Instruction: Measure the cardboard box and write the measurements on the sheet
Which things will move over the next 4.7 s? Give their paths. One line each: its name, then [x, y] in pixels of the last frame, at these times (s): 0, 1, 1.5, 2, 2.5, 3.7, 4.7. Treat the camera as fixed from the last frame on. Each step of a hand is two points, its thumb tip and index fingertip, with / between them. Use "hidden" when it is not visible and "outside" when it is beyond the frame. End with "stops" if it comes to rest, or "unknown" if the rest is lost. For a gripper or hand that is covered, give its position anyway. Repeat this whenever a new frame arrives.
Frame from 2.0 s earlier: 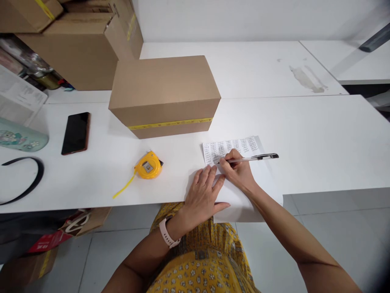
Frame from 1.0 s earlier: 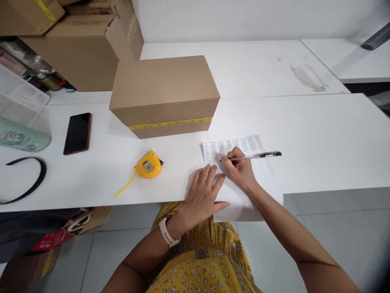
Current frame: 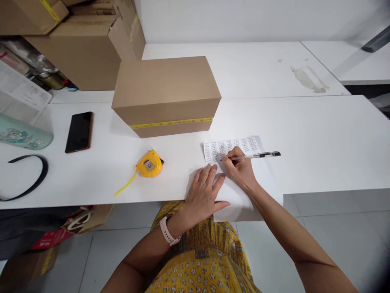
yellow tape measure: [150, 164] [150, 164] [150, 164] [150, 164] [150, 164] [114, 110] [94, 79]
pen with black cap: [250, 157] [251, 155] [252, 155] [252, 155] [300, 158] [325, 167] [325, 167]
left hand: [229, 203]/[222, 175] [229, 203]/[223, 175] [229, 203]/[223, 176] [229, 203]/[223, 175] [198, 181]/[197, 172] [110, 104]/[109, 89] [89, 59]/[100, 70]
right hand: [222, 157]/[230, 162] [224, 157]/[231, 162] [225, 157]/[231, 160] [224, 157]/[231, 161] [295, 148]/[291, 143] [255, 78]/[250, 100] [203, 68]/[202, 84]

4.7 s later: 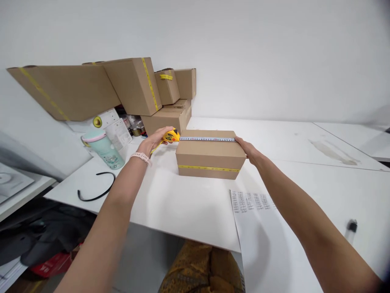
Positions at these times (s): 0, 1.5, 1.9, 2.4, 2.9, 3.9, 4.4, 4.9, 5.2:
cardboard box with yellow tape stripe: [210, 154] [210, 154] [210, 154] [210, 154] [214, 149] [212, 144] [211, 144] [208, 154] [212, 150]
yellow tape measure: [171, 136] [224, 173] [225, 177] [176, 176] [178, 156] [216, 201] [216, 201] [211, 228] [228, 275]
left hand: [175, 129]/[175, 132] [229, 159]/[229, 170] [231, 162]/[231, 172] [181, 171]/[175, 166] [185, 152]/[178, 148] [224, 202]/[218, 191] [223, 203]/[217, 191] [219, 237]/[213, 211] outside/[231, 252]
right hand: [234, 137]/[232, 145] [215, 127]/[216, 132] [215, 129]/[215, 133] [250, 139]/[242, 142] [237, 126]/[238, 132] [230, 128]/[216, 123] [228, 127]/[217, 124] [216, 156]/[218, 144] [275, 157]/[255, 152]

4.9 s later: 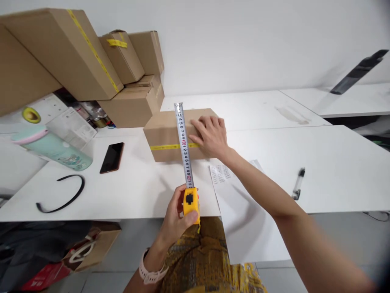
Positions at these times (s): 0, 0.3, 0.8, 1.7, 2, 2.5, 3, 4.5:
yellow tape measure: [191, 204] [209, 238] [228, 244] [179, 178] stops
pen with black cap: [299, 184] [299, 184] [299, 184] [311, 180] [271, 178] [262, 173] [270, 171] [255, 170]
left hand: [197, 211]/[192, 189] [217, 255]/[212, 219] [240, 271]/[221, 207] [225, 202]/[222, 185] [245, 222]/[238, 193] [248, 222]/[239, 193] stops
right hand: [189, 135]/[190, 122] [241, 126]/[225, 125] [250, 211]/[242, 204] [299, 175]/[301, 167] [259, 170]/[250, 178] [238, 167]/[241, 170] [247, 168]/[251, 169] [234, 175]/[241, 179]

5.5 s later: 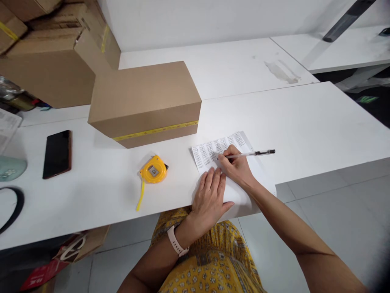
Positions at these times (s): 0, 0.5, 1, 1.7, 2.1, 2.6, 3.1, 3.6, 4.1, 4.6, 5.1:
right hand: [217, 156]/[226, 160] [218, 156]/[226, 160] [219, 156]/[227, 160] [220, 156]/[228, 160] [221, 156]/[228, 160] [221, 156]/[228, 160] [222, 155]/[229, 160] [222, 155]/[230, 159] [223, 155]/[230, 159] [271, 138]/[271, 135] [296, 143]/[289, 130]

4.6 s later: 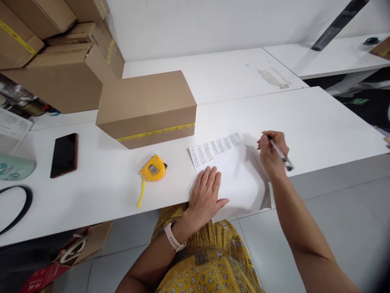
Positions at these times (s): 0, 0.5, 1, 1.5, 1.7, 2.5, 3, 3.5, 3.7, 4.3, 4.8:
yellow tape measure: [154, 169] [156, 167] [188, 204] [79, 109] [72, 99] [78, 102] [78, 124] [151, 138] [159, 140] [151, 142] [97, 152]
pen with black cap: [279, 152] [264, 137] stops
left hand: [228, 199]/[220, 173] [164, 172]/[152, 158] [193, 216]/[192, 193] [61, 96]/[76, 104] [61, 86]/[72, 91] [66, 88]/[80, 96] [74, 124]/[97, 118] [145, 122]/[162, 125] [157, 125]/[168, 128] [147, 132]/[163, 133] [94, 147]/[100, 140]
right hand: [262, 138]/[262, 135] [288, 143]/[280, 131] [208, 201]/[194, 194] [216, 81]/[226, 92] [193, 80]/[199, 86] [183, 87]/[188, 93] [182, 52]/[185, 62] [146, 69]/[155, 75] [150, 77]/[156, 79] [153, 44]/[158, 60] [185, 107]/[184, 96]

